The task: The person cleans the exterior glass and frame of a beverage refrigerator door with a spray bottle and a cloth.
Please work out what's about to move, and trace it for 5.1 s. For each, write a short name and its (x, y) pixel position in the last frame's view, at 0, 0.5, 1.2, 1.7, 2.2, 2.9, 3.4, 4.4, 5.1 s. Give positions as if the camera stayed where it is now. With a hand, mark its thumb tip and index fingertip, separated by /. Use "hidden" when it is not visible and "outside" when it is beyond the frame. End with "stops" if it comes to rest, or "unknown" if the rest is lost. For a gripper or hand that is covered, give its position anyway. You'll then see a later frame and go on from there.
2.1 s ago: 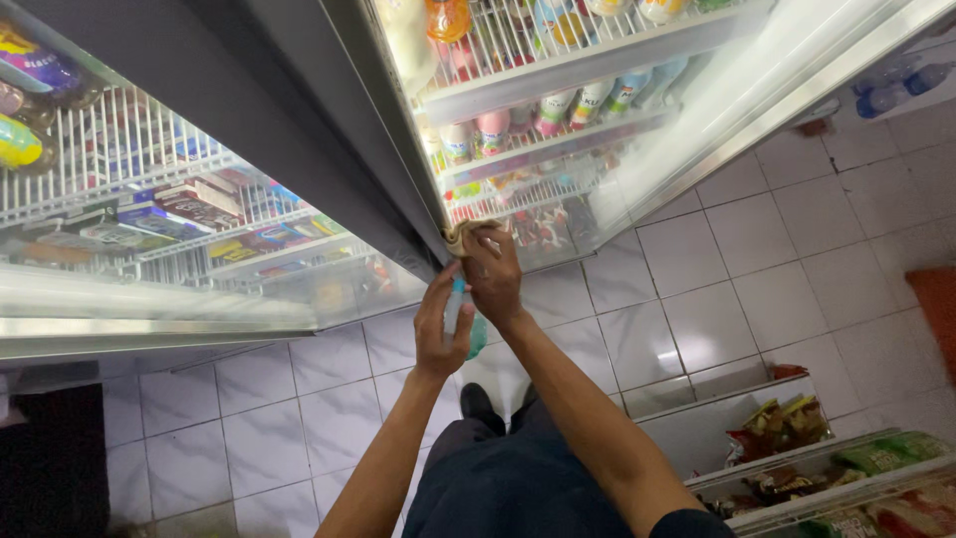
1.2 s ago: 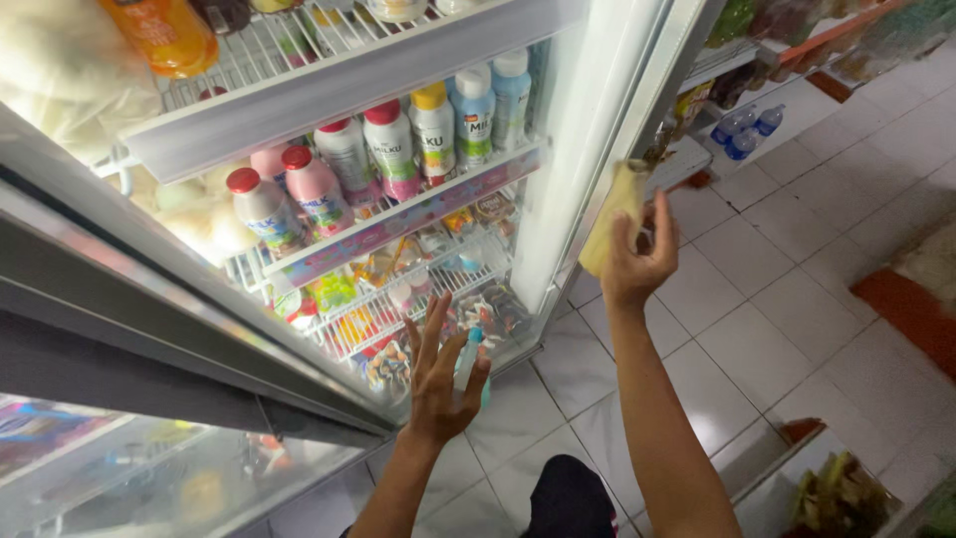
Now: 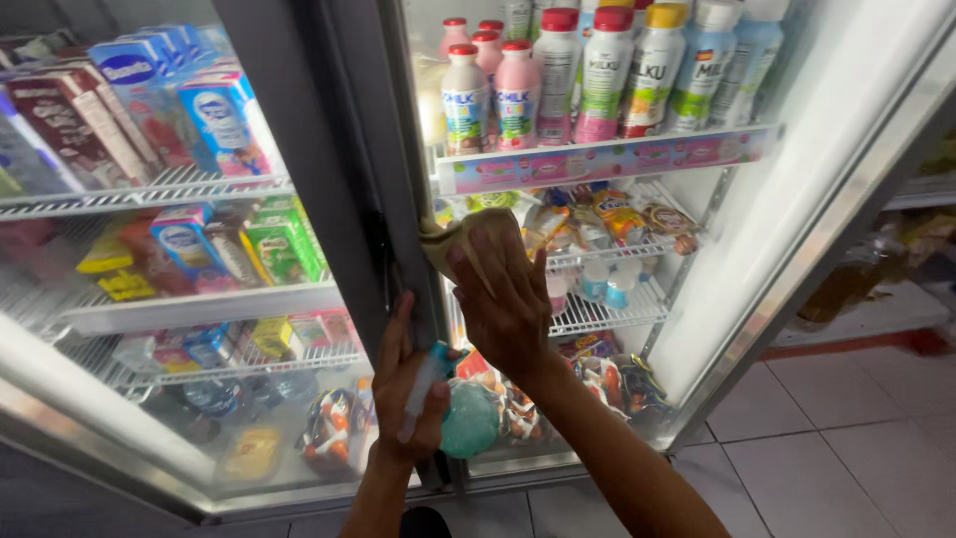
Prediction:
green spray bottle: (456, 407) (416, 425) (510, 438) (611, 441) (602, 462) (549, 456) (444, 458) (499, 488) (561, 481)
folded tan cloth: (466, 242) (516, 247) (545, 307) (787, 312) (766, 332) (723, 318) (453, 356) (529, 409) (619, 386)
left hand: (438, 381)/(454, 351) (416, 379)/(424, 365) (526, 410)/(531, 385) (644, 386)/(632, 397) (620, 416)/(613, 417) (546, 426)/(550, 409) (431, 438)/(438, 416) (511, 471)/(507, 444) (571, 461)/(563, 439)
right hand: (464, 285)/(459, 253) (520, 278)/(521, 245) (557, 329)/(545, 306) (773, 334)/(800, 301) (744, 346)/(773, 322) (691, 338)/(726, 316) (454, 384)/(446, 366) (529, 422)/(513, 411) (610, 418)/(624, 391)

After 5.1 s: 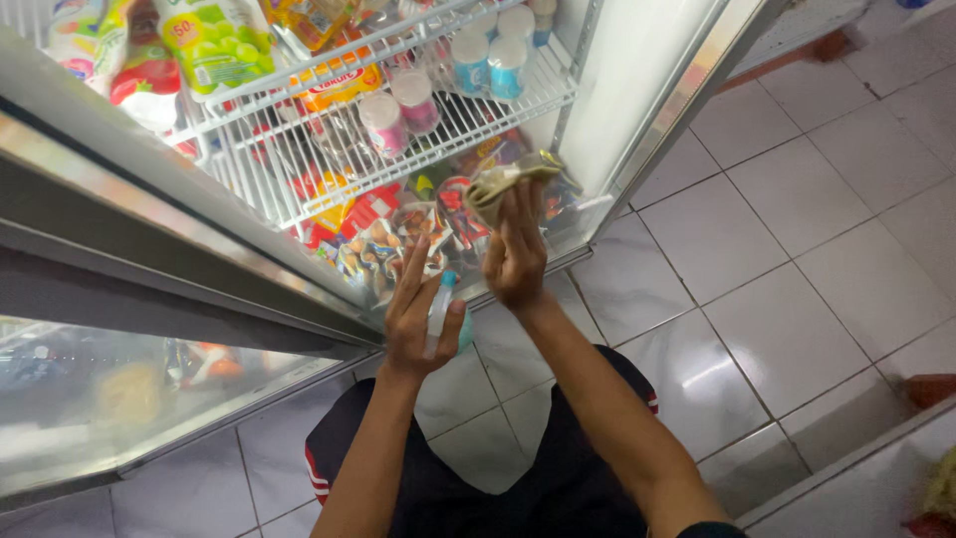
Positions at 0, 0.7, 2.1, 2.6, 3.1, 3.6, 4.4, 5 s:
green spray bottle: (451, 320) (372, 363) (342, 396) (326, 441) hidden hidden hidden hidden
folded tan cloth: (508, 190) (461, 227) (355, 253) (404, 299) hidden hidden hidden hidden
left hand: (459, 297)/(449, 271) (355, 357)/(355, 335) (322, 395)/(335, 356) (306, 416)/(312, 366) unknown
right hand: (502, 229)/(513, 197) (429, 260)/(457, 231) (361, 277)/(351, 255) (404, 300)/(368, 283) unknown

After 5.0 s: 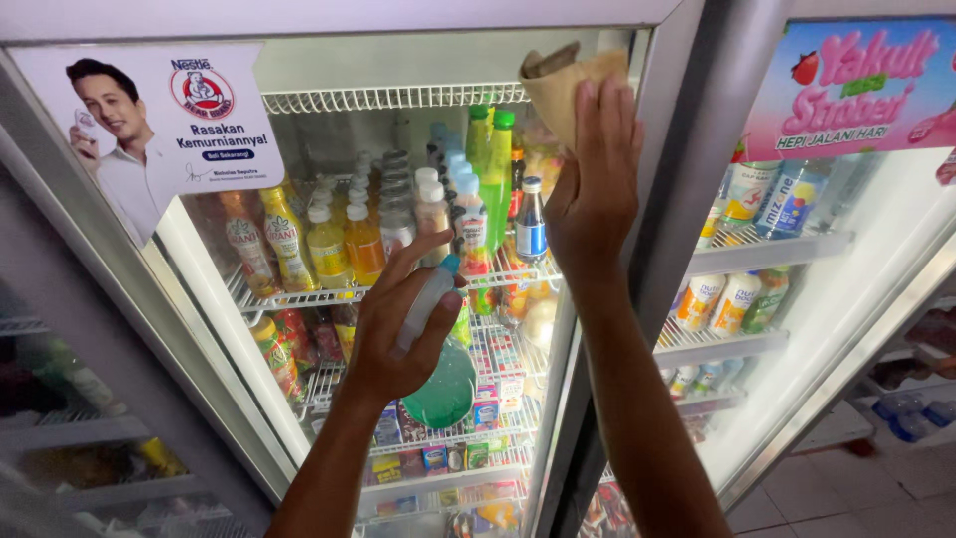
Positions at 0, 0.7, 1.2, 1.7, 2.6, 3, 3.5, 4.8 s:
green spray bottle: (439, 359) (475, 310) (338, 321) (198, 333) (346, 275) (437, 269) (253, 299) (136, 408)
folded tan cloth: (575, 93) (615, 66) (425, 85) (315, 187) (533, 82) (611, 118) (305, 130) (263, 240)
left hand: (454, 297)/(457, 289) (485, 226)/(479, 184) (339, 234)/(352, 203) (207, 254)/(236, 238) (360, 173)/(379, 188) (473, 165)/(481, 179) (234, 218)/(259, 208) (152, 324)/(166, 311)
right hand: (581, 152)/(588, 92) (638, 118)/(651, 47) (423, 148)/(427, 73) (335, 219)/(313, 170) (543, 141)/(531, 65) (599, 152)/(627, 99) (314, 182)/(293, 123) (288, 260)/(239, 230)

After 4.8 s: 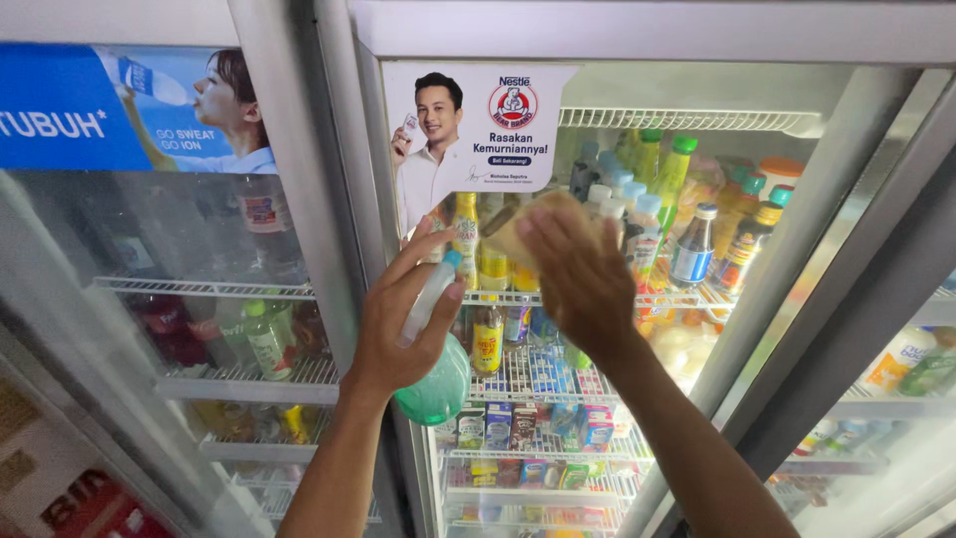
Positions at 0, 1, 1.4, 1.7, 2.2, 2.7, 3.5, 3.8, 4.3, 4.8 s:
green spray bottle: (432, 356) (374, 424) (368, 435) (374, 430) (372, 421) (439, 411) (591, 397) (502, 409) (404, 461) (392, 464)
folded tan cloth: (535, 229) (514, 194) (455, 303) (539, 205) (504, 275) (440, 258) (814, 233) (664, 225) (433, 318) (416, 273)
left hand: (458, 286)/(458, 278) (384, 359)/(393, 350) (387, 369)/(397, 355) (398, 363)/(403, 352) (392, 352)/(397, 342) (451, 350)/(445, 329) (619, 355)/(614, 343) (518, 362)/(514, 344) (411, 407)/(408, 394) (402, 412)/(406, 398)
right hand: (544, 250)/(524, 217) (520, 238)/(513, 183) (476, 319)/(448, 297) (538, 250)/(529, 196) (522, 305)/(503, 268) (454, 290)/(432, 255) (797, 279)/(831, 222) (617, 260)/(671, 217) (457, 345)/(423, 317) (437, 295)/(400, 261)

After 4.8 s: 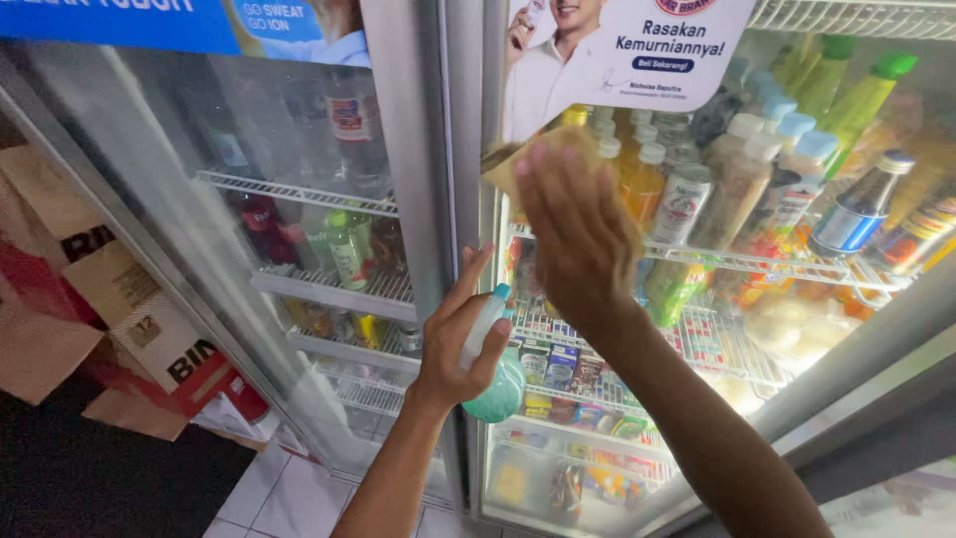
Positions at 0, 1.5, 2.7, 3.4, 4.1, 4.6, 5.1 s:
green spray bottle: (491, 366) (698, 388) (524, 400) (462, 423) (458, 425) (535, 447) (660, 473)
folded tan cloth: (541, 172) outside (597, 204) (632, 258) (617, 291) (563, 324) (900, 370)
left hand: (507, 319)/(509, 305) (724, 354)/(732, 339) (511, 375)/(515, 352) (465, 376)/(473, 367) (464, 382)/(471, 372) (543, 419)/(543, 397) (670, 445)/(667, 429)
right hand: (560, 201)/(526, 156) (912, 262)/outside (570, 246)/(609, 201) (602, 293)/(641, 260) (614, 321)/(633, 286) (568, 338)/(562, 315) (865, 389)/(925, 358)

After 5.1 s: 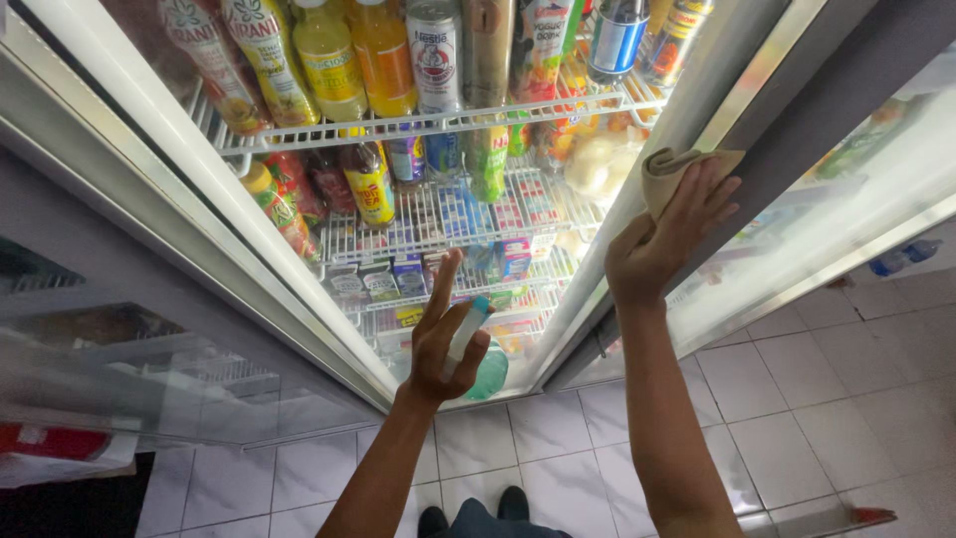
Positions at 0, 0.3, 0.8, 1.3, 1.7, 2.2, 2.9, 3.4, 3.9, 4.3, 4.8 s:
green spray bottle: (480, 357) (416, 364) (264, 416) (254, 413) (249, 425) (253, 437) (442, 378) (420, 380) (291, 437) (307, 433) (310, 442)
folded tan cloth: (681, 181) (583, 184) (238, 222) (367, 240) (289, 301) (354, 247) (564, 242) (611, 240) (275, 278) (368, 319) (324, 328)
left hand: (480, 329)/(485, 308) (401, 341)/(409, 319) (222, 406)/(255, 363) (217, 390)/(247, 360) (220, 398)/(248, 368) (239, 406)/(263, 379) (442, 359)/(451, 340) (411, 359)/(416, 338) (255, 423)/(272, 390) (278, 403)/(293, 380) (285, 410)/(299, 392)
right hand: (655, 208)/(699, 163) (525, 219)/(608, 182) (267, 258)/(243, 216) (389, 267)/(370, 228) (296, 316)/(263, 300) (326, 284)/(350, 246) (557, 266)/(562, 235) (570, 251)/(638, 236) (287, 306)/(272, 273) (392, 323)/(356, 319) (331, 344)/(297, 333)

